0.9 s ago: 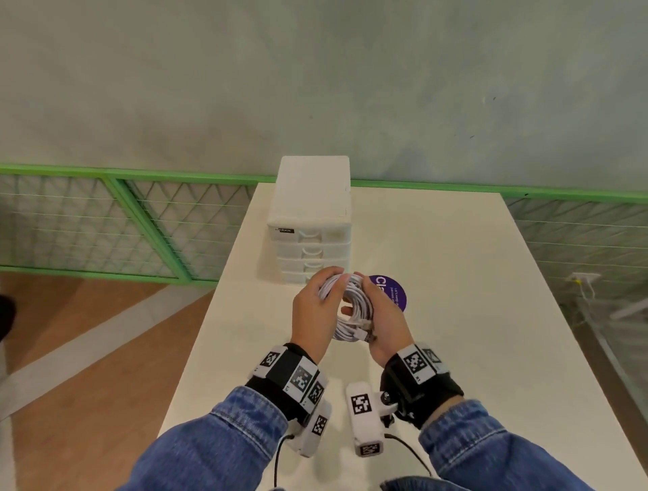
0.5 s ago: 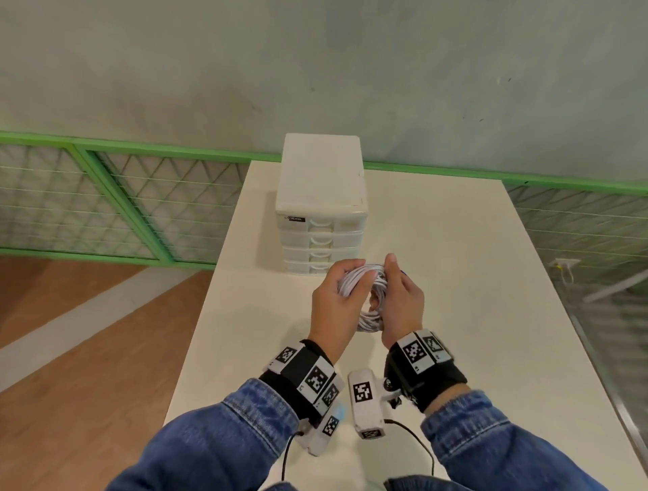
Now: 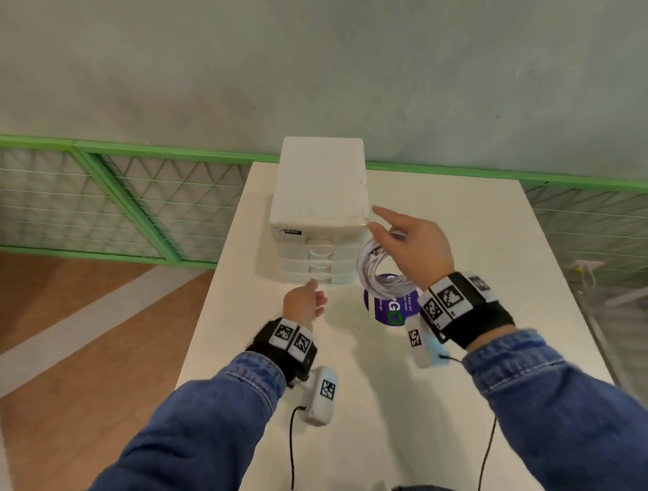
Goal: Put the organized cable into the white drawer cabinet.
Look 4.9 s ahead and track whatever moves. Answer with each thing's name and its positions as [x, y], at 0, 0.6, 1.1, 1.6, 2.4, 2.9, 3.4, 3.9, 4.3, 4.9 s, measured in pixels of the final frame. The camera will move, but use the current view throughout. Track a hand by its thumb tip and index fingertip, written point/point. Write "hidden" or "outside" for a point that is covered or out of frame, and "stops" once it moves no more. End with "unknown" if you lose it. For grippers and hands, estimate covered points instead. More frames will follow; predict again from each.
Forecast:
coiled white cable: [383, 270] [378, 265] [377, 264] [374, 262] [321, 302] [318, 304] [316, 301] [316, 302] [314, 302] [313, 287]
translucent white plastic drawer: [319, 278] [318, 277] [318, 287] [315, 313] [317, 311] [317, 311] [317, 311] [317, 311] [312, 310] [316, 297]
left hand: [316, 282]/[322, 288] [325, 284]/[328, 282] [322, 297]/[324, 295] [321, 346]/[322, 342] [316, 292]/[310, 279] [302, 288]/[303, 290] [302, 270]/[301, 275] [293, 183]/[264, 180] [303, 195]/[273, 177] [302, 194]/[273, 177]
right hand: [373, 221]/[372, 206] [359, 226]/[360, 214] [360, 222]/[360, 213] [360, 223]/[359, 212] [336, 265]/[329, 279] [328, 284]/[329, 279] [307, 329]/[319, 290] [306, 350]/[315, 300] [304, 343]/[314, 289] [315, 309]/[320, 281]

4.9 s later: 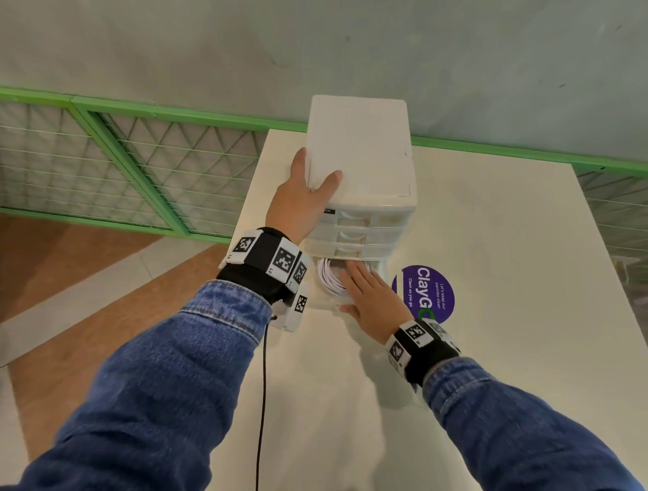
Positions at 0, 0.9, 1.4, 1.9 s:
translucent white plastic drawer: [338, 286] [349, 272] [344, 267] [345, 264]
right hand: [339, 303]/[344, 270] [364, 273]/[384, 263] [344, 262]/[390, 245] [353, 270]/[386, 250]

